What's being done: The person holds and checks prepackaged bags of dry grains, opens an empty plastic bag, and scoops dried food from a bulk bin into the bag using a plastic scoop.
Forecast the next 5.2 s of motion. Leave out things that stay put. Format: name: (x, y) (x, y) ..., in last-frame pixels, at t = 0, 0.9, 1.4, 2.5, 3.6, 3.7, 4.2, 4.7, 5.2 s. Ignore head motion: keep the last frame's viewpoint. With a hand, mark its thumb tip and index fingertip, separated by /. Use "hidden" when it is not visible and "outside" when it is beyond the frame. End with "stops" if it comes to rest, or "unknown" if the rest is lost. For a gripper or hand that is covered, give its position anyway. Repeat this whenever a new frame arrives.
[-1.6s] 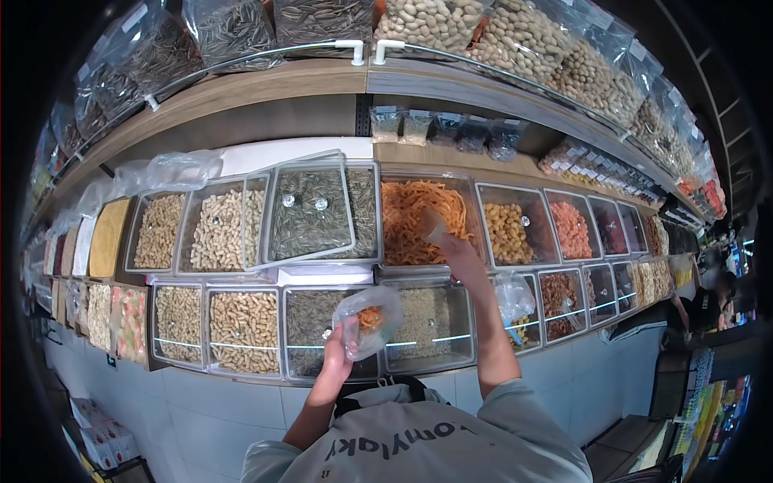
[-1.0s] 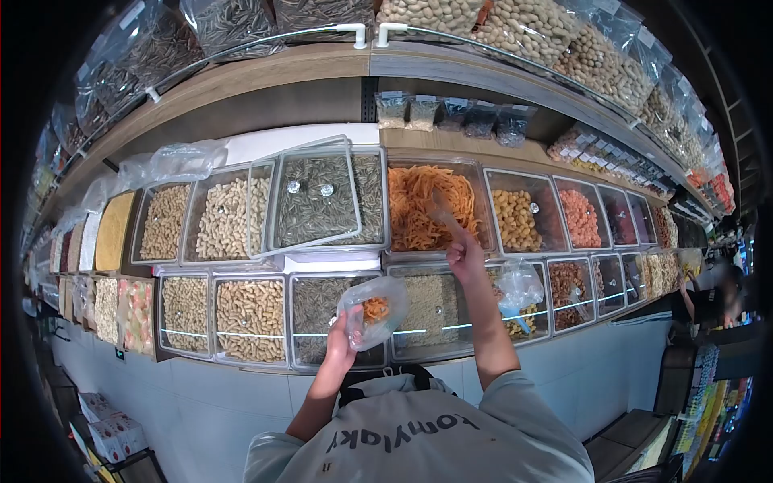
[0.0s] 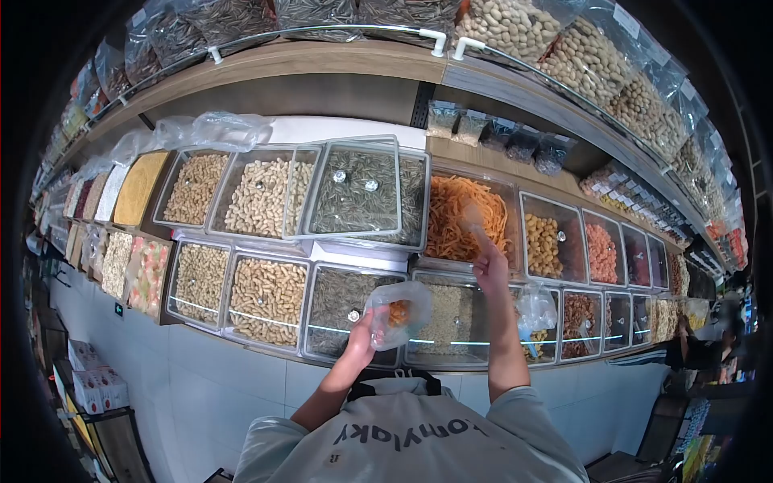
clear plastic bag: (399, 314) (398, 313) (397, 309) (393, 308) (384, 303) (385, 304) (386, 304) (390, 306) (391, 312)
translucent plastic scoop: (473, 222) (498, 223) (462, 286) (429, 307) (525, 248) (516, 247) (502, 241) (499, 245) (493, 239)
left hand: (368, 311)/(386, 309) (371, 308)/(387, 307) (373, 302)/(386, 299) (364, 302)/(379, 299) (351, 302)/(366, 299) (351, 303)/(366, 301) (356, 302)/(369, 300) (362, 308)/(376, 306) (360, 314)/(375, 312)
right hand: (491, 240)/(484, 237) (520, 266)/(510, 254) (516, 315)/(498, 308) (444, 333)/(445, 317) (522, 268)/(522, 266) (520, 263)/(518, 263) (516, 256)/(505, 255) (512, 272)/(502, 264) (503, 271)/(495, 259)

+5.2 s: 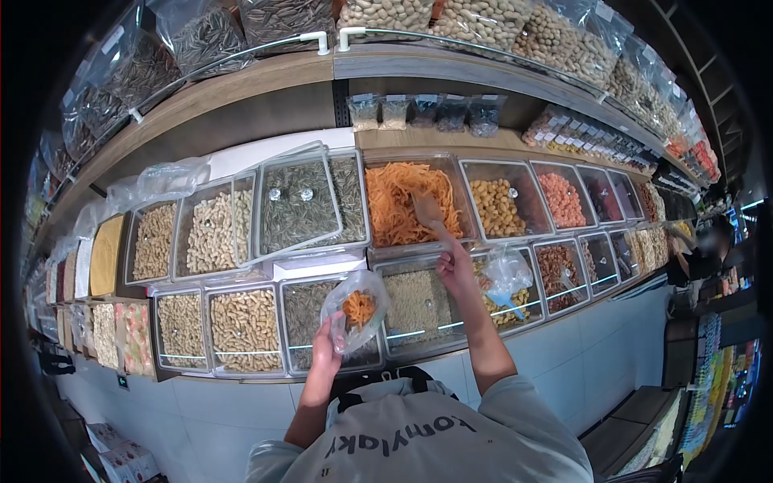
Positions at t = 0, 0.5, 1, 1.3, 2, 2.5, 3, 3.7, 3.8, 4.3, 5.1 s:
clear plastic bag: (355, 310) (355, 313) (354, 312) (354, 309) (351, 311) (351, 310) (352, 326) (374, 317) (375, 314) (424, 278) (416, 194)
translucent plastic scoop: (429, 213) (439, 214) (429, 220) (404, 278) (373, 306) (433, 219) (449, 204) stops
left hand: (326, 320)/(340, 315) (327, 320)/(340, 314) (327, 317)/(341, 311) (327, 315)/(340, 308) (325, 315)/(337, 308) (325, 314)/(336, 308) (331, 318)/(342, 318) (346, 300)/(357, 303) (337, 295)/(348, 297) (354, 282)/(366, 266) (418, 222)/(427, 220)
right hand: (456, 242)/(445, 232) (470, 250)/(458, 240) (478, 260)/(463, 249) (479, 286)/(458, 281) (425, 315)/(416, 305) (467, 248)/(466, 238) (461, 242)/(469, 222) (402, 319)/(401, 308) (412, 313)/(411, 307) (478, 264)/(477, 263) (435, 167)/(450, 153)

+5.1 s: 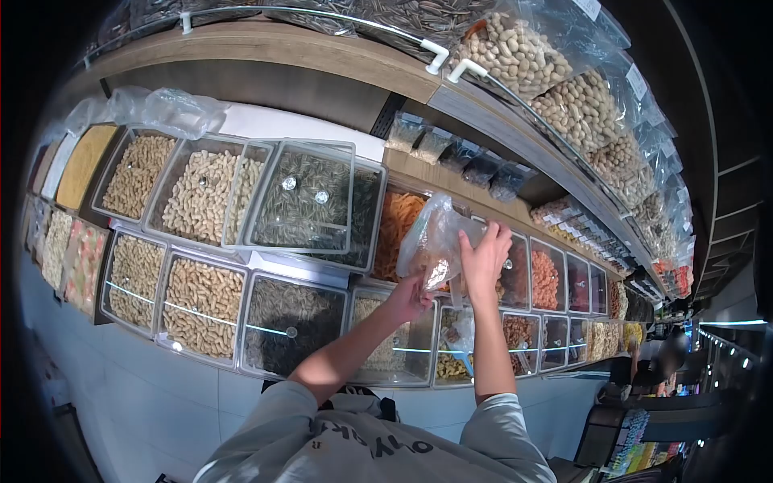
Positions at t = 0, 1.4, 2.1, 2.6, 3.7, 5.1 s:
clear plastic bag: (437, 245) (455, 244) (394, 363) (291, 389) (189, 335) (237, 375)
translucent plastic scoop: (465, 272) (465, 272) (465, 272) (473, 266) (151, 228) (191, 265)
clear bin lid with knob: (294, 196) (294, 196) (294, 196) (294, 196) (294, 196) (426, 236)
left hand: (425, 270)/(434, 271) (437, 266)/(456, 275) (363, 326)/(368, 319) (238, 361)/(238, 354) (192, 281)/(199, 281) (216, 317)/(222, 322)
right hand: (468, 230)/(488, 223) (502, 240)/(490, 234) (445, 346)/(447, 336) (464, 296)/(475, 293) (218, 269)/(228, 276) (427, 229)/(436, 230)

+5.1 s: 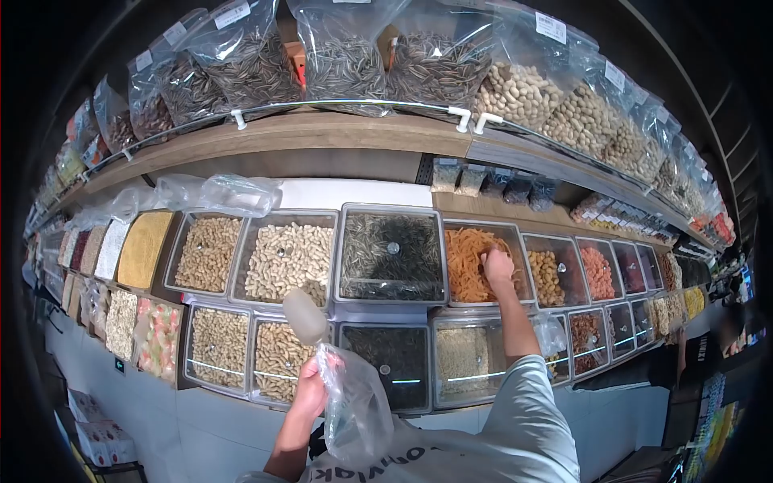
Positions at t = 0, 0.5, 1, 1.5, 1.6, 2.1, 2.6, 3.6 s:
clear plastic bag: (354, 405) (364, 416) (372, 417) (312, 411) (290, 397) (268, 317) (290, 326) (313, 197)
translucent plastic scoop: (307, 320) (311, 334) (332, 331) (300, 311) (294, 289) (327, 321) (355, 322) (459, 401)
left hand: (330, 360)/(336, 363) (336, 371)/(341, 373) (360, 375)/(366, 372) (318, 379)/(326, 375) (294, 372)/(302, 367) (233, 300)/(239, 298) (220, 322)/(229, 309) (262, 205)/(272, 200)
right hand: (486, 255)/(494, 254) (482, 257)/(492, 256) (388, 348)/(377, 346) (322, 353)/(312, 347) (308, 340)/(302, 330) (309, 349)/(315, 353) (322, 341)/(328, 344) (408, 390)/(412, 390)

